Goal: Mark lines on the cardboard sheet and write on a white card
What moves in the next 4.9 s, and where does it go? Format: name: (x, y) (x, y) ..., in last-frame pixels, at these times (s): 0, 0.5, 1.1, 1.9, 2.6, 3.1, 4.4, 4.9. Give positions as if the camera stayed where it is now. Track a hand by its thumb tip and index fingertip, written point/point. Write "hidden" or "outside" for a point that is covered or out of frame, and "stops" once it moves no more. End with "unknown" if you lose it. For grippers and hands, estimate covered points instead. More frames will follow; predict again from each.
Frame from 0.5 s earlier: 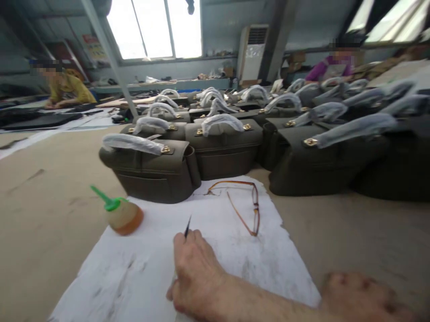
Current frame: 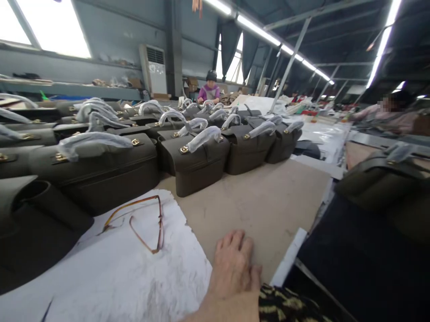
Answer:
thin black pen: (169, 263) (299, 214) (255, 233) (271, 230) (253, 228) (250, 231) (250, 234) (249, 234)
white card: hidden (241, 205) (248, 272) (248, 267) (244, 274) stops

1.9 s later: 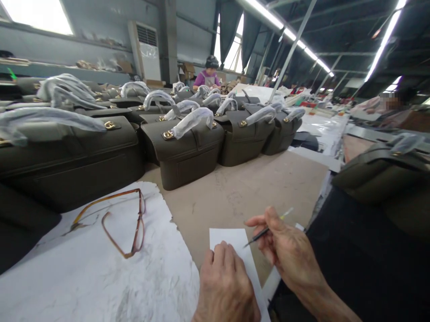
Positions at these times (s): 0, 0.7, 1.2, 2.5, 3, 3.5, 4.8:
thin black pen: (267, 229) (246, 225) (243, 229) (243, 233) (242, 233) (244, 234) (239, 232)
white card: (239, 268) (234, 276) stops
left hand: (240, 277)/(236, 258) (206, 242)/(212, 243) (207, 245)/(212, 247) (205, 244)/(210, 245) (204, 244)/(210, 244) (205, 243)/(210, 243) (204, 244)/(202, 238)
right hand: (268, 209)/(250, 224) (228, 222)/(231, 231) (227, 224)/(226, 236) (226, 228)/(227, 237) (225, 228)/(227, 237) (226, 228)/(228, 235) (222, 230)/(222, 239)

